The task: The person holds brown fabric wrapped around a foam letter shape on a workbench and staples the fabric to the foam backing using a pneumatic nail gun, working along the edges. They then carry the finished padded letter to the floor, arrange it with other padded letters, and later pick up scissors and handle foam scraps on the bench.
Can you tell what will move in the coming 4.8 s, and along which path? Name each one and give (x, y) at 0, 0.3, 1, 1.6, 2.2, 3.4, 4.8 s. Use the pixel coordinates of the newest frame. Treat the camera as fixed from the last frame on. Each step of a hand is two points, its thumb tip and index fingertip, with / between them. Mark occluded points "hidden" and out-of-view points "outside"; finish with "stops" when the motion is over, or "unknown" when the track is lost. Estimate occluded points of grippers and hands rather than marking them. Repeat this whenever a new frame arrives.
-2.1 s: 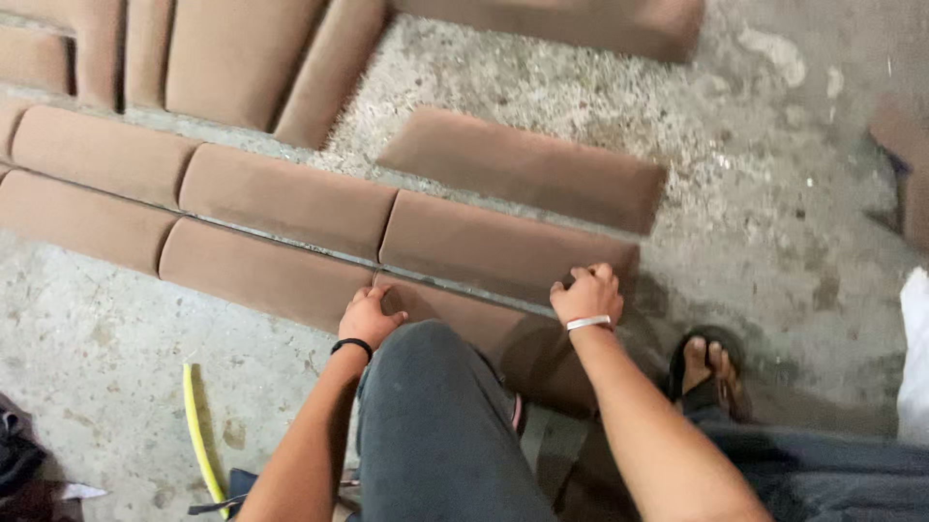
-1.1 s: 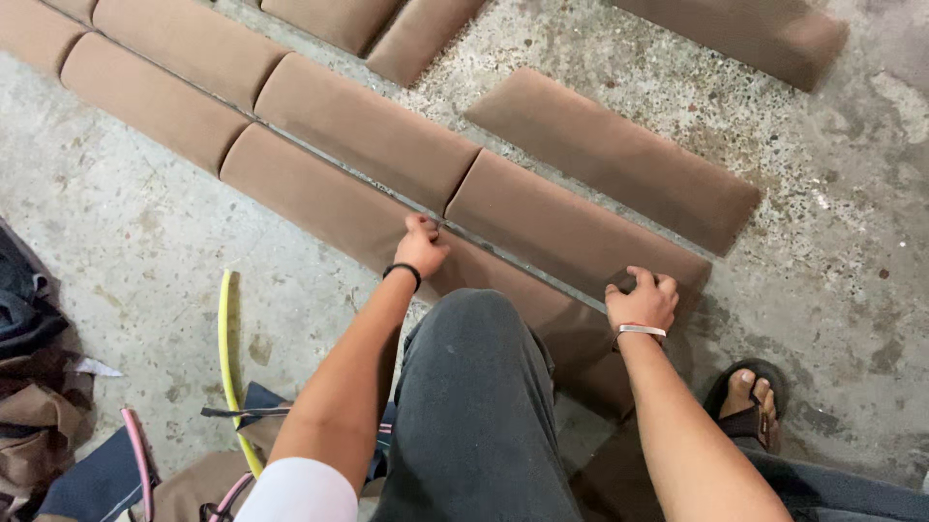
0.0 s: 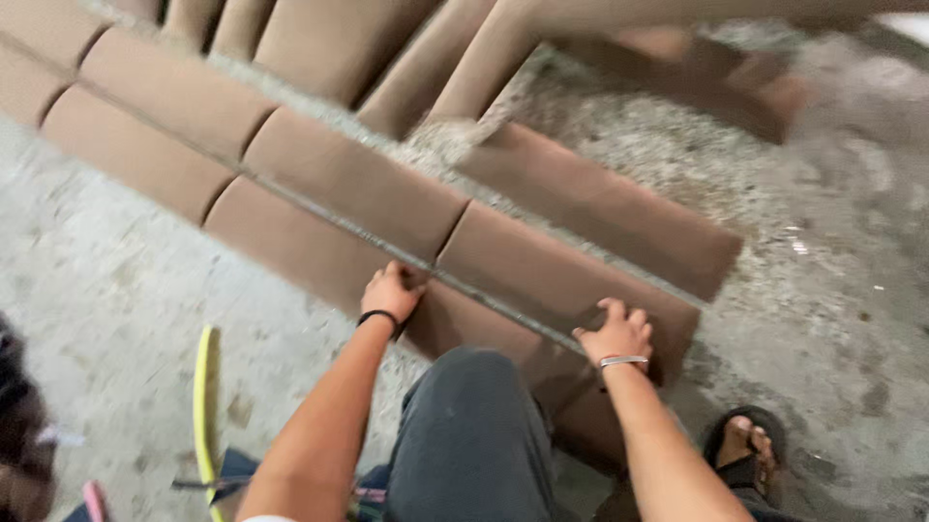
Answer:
smaller brown padded L-shaped panel: (610, 12) (610, 12) (610, 12) (666, 8) (639, 19) (621, 66) (621, 66)
brown padded strip with slanted end: (602, 207) (602, 207) (602, 207) (602, 207) (602, 207) (596, 238) (598, 225)
left hand: (423, 286)/(407, 270) (474, 263)/(464, 235) (474, 304)/(470, 255) (447, 164)/(420, 112) (452, 172)/(425, 125) (463, 175)/(452, 144) (475, 205)/(464, 171)
right hand: (577, 332)/(604, 304) (588, 325)/(602, 308) (660, 270)/(672, 263) (686, 195)/(726, 143) (692, 208)/(729, 153) (708, 279)/(725, 288) (708, 270)/(726, 261)

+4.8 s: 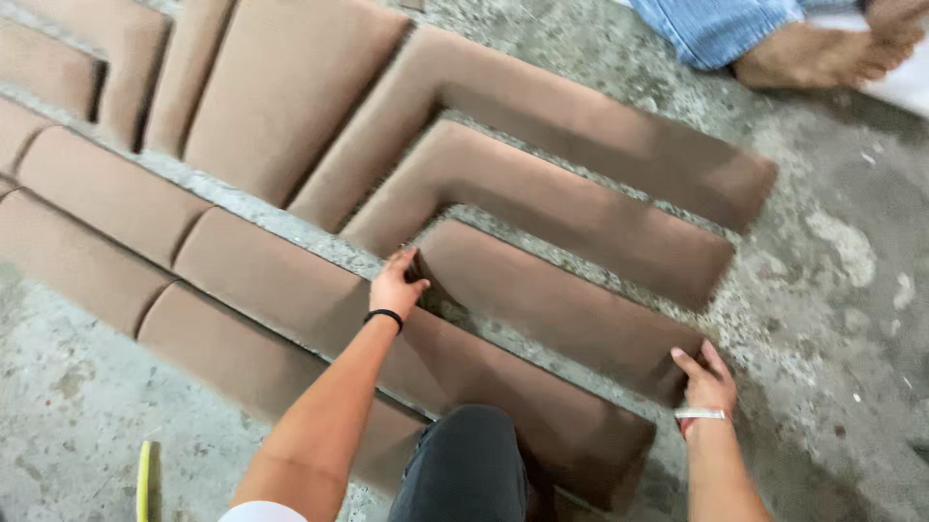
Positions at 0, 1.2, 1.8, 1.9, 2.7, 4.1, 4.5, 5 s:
brown padded strip with slanted end: (555, 307) (532, 288) (545, 300) (545, 300) (545, 300) (545, 300) (545, 300) hidden
left hand: (427, 285)/(414, 249) (422, 377)/(411, 338) outside unknown
right hand: (675, 353)/(698, 338) (649, 300)/(656, 298) outside unknown

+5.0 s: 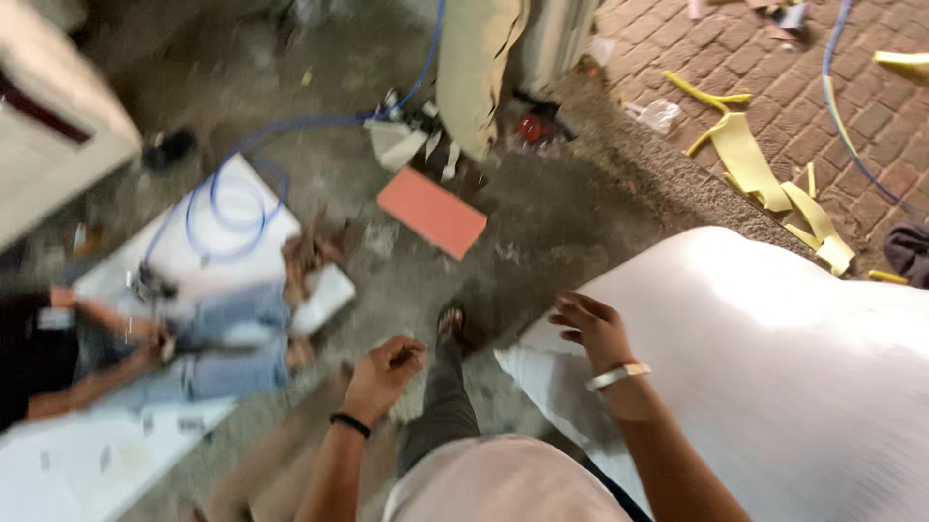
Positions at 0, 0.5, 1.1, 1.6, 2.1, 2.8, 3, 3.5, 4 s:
left hand: (421, 355)/(422, 348) (476, 153)/(477, 155) outside outside outside outside outside outside outside
right hand: (572, 304)/(562, 296) (631, 172)/(629, 171) (833, 6)/(815, 13) outside outside outside outside outside outside

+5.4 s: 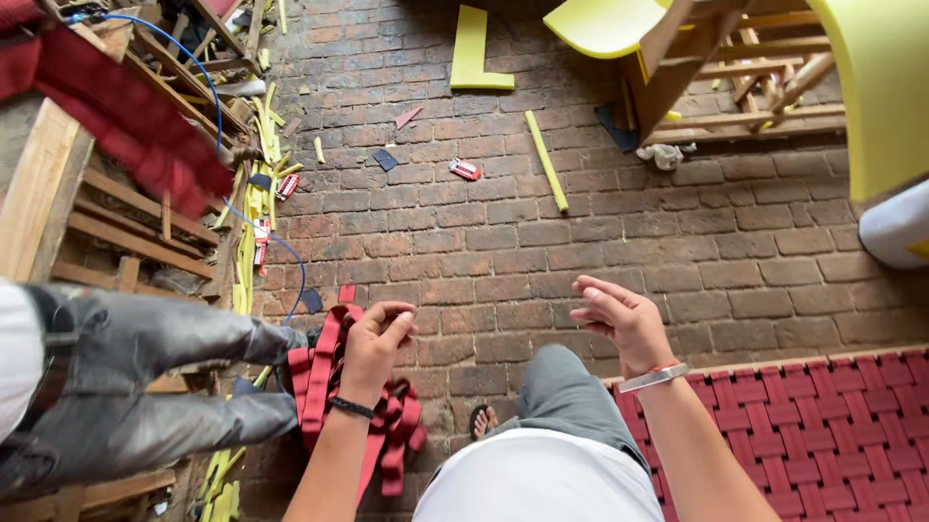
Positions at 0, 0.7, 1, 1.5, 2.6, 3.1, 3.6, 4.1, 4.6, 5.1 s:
left hand: (406, 320)/(411, 314) (334, 76)/(339, 76) (278, 15)/(282, 16) outside outside outside outside outside outside outside
right hand: (594, 297)/(583, 286) outside/(402, 4) outside outside outside outside outside outside outside outside

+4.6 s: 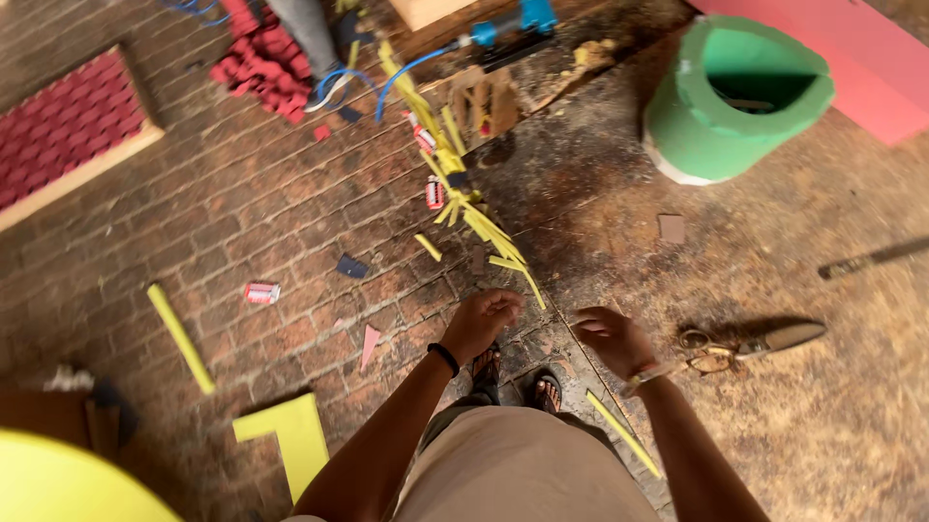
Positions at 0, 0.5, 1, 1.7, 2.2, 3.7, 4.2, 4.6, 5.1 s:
large brass-handled scissors: (748, 345) (748, 345) (748, 345) (748, 345) (748, 345) (748, 345) (748, 345) (724, 390) (758, 308)
left hand: (516, 309)/(523, 303) (422, 347)/(424, 354) (287, 425)/(316, 403) (187, 480)/(213, 461) (173, 476)/(216, 457) (335, 441)/(363, 448) (654, 478)/(661, 478) (695, 417)/(705, 379) (726, 343)/(740, 311)
right hand: (577, 333)/(579, 317) (451, 367)/(425, 352) (314, 465)/(291, 426) (205, 494)/(187, 479) (207, 501)/(189, 479) outside/(354, 456) outside outside outside

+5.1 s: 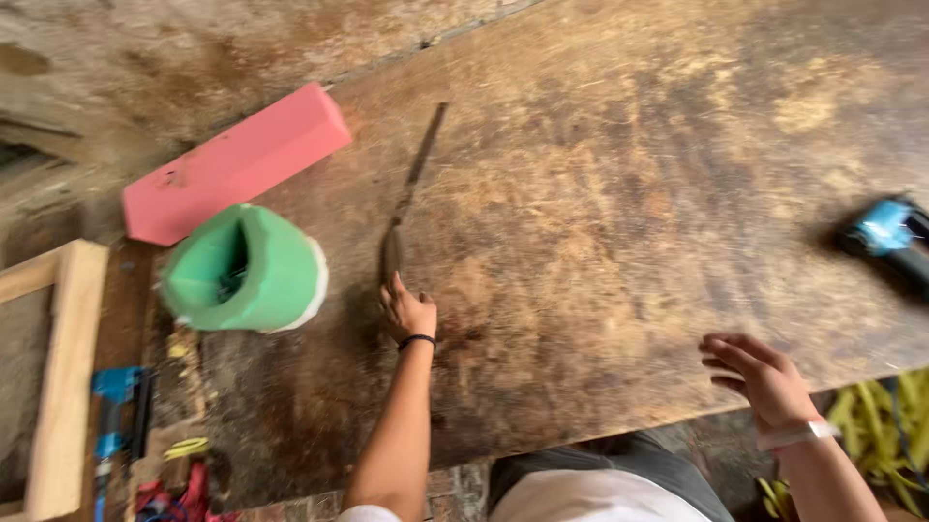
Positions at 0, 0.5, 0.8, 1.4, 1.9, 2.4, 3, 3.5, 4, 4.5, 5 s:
large brass-handled scissors: (395, 268) (369, 275) stops
blue pneumatic staple gun: (897, 242) (909, 250) (827, 242) (577, 317) (379, 397) (314, 305) (262, 304) (259, 335) (291, 370) (335, 407) (291, 469)
strip of metal staples: hidden hidden hidden hidden hidden hidden hidden (221, 273) (273, 332) hidden hidden
left hand: (426, 294)/(401, 276) (658, 325)/(649, 312) (702, 326)/(681, 297) (545, 432)/(528, 413) (328, 367)/(345, 368) (217, 504)/(237, 485) (269, 249)/(277, 248) (211, 264)/(229, 266) (274, 352)/(274, 336) (254, 461)/(292, 431) (276, 450)/(326, 462)
right hand: (725, 343)/(711, 338) (849, 279)/(889, 244) (769, 239)/(756, 234) (570, 271)/(552, 282) (385, 378)/(381, 359) (331, 293)/(332, 292) (309, 290)/(303, 280) (305, 321)/(309, 306) (336, 346)/(327, 330) (396, 349)/(381, 338) (332, 423)/(329, 419)

